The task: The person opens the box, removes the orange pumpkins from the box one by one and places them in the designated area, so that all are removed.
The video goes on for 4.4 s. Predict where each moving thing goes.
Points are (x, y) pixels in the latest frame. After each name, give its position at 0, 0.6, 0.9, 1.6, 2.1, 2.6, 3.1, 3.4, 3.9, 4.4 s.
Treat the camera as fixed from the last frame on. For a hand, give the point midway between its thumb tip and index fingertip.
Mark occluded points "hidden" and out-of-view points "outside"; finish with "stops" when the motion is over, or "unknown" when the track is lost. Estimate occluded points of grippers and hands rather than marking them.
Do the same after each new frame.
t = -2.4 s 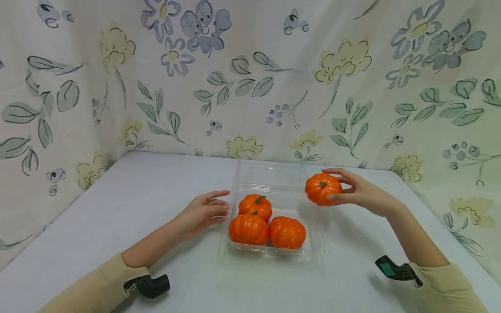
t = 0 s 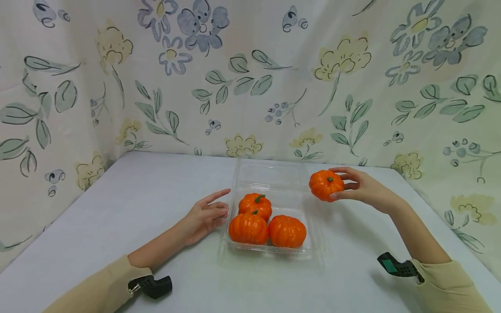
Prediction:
small orange toy pumpkin: (326, 185) (331, 183) (331, 181) (331, 180) (333, 178) (334, 178) (331, 183) stops
right hand: (331, 183) (335, 181) (336, 179) (337, 177) (339, 175) (341, 175) (338, 179) stops

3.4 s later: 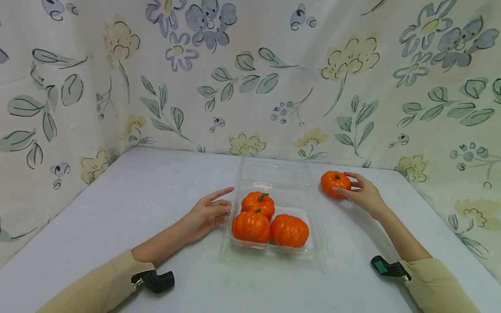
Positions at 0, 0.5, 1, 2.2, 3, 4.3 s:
right hand: (341, 180) (340, 181) (341, 181) (352, 169) (340, 171) (312, 197)

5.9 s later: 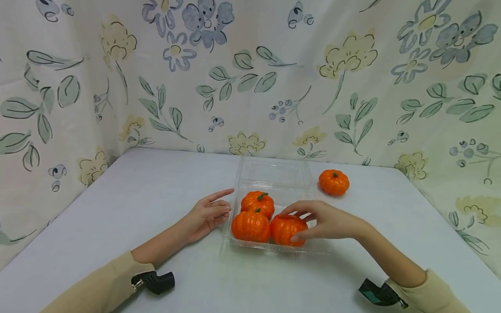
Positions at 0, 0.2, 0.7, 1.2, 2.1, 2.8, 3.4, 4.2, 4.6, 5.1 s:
orange toy pumpkin with long stem: (289, 230) (289, 231) (289, 229) (289, 221) (291, 214) (293, 208) (292, 207) stops
right hand: (286, 229) (285, 231) (285, 226) (286, 219) (291, 210) (294, 208) (290, 208) (290, 205) stops

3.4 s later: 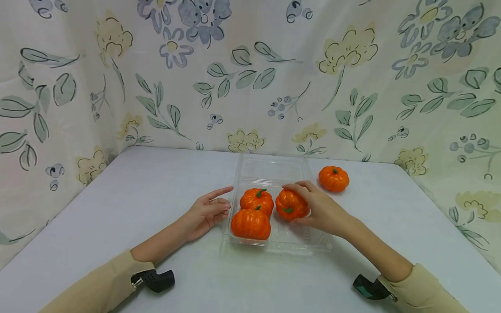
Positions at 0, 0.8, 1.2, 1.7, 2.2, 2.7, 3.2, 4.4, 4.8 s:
orange toy pumpkin with long stem: (292, 204) (293, 201) (293, 201) (294, 201) (295, 199) (296, 196) (302, 189) (318, 178) (324, 174)
right hand: (289, 205) (289, 203) (289, 202) (291, 200) (294, 196) (298, 194) (303, 187) (321, 175) (329, 172)

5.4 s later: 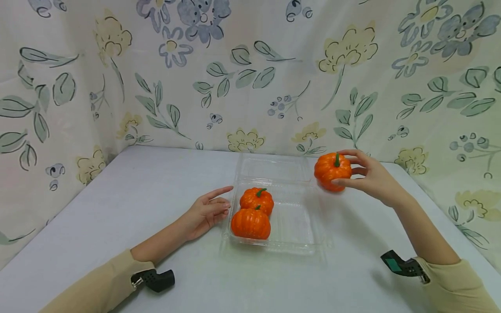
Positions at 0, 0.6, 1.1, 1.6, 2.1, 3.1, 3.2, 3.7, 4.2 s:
orange toy pumpkin with long stem: (333, 171) (342, 166) (350, 165) (358, 165) (363, 165) (373, 169) (374, 169) (377, 174) (377, 179)
right hand: (337, 167) (347, 163) (354, 161) (362, 160) (371, 160) (381, 164) (382, 165) (384, 169) (385, 174)

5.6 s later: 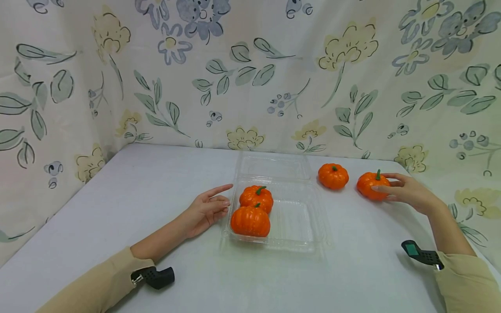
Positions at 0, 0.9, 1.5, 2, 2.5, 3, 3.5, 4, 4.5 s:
right hand: (383, 182) (389, 176) (390, 165) (383, 154) (364, 153) (339, 160) (315, 171) (300, 179) (286, 185)

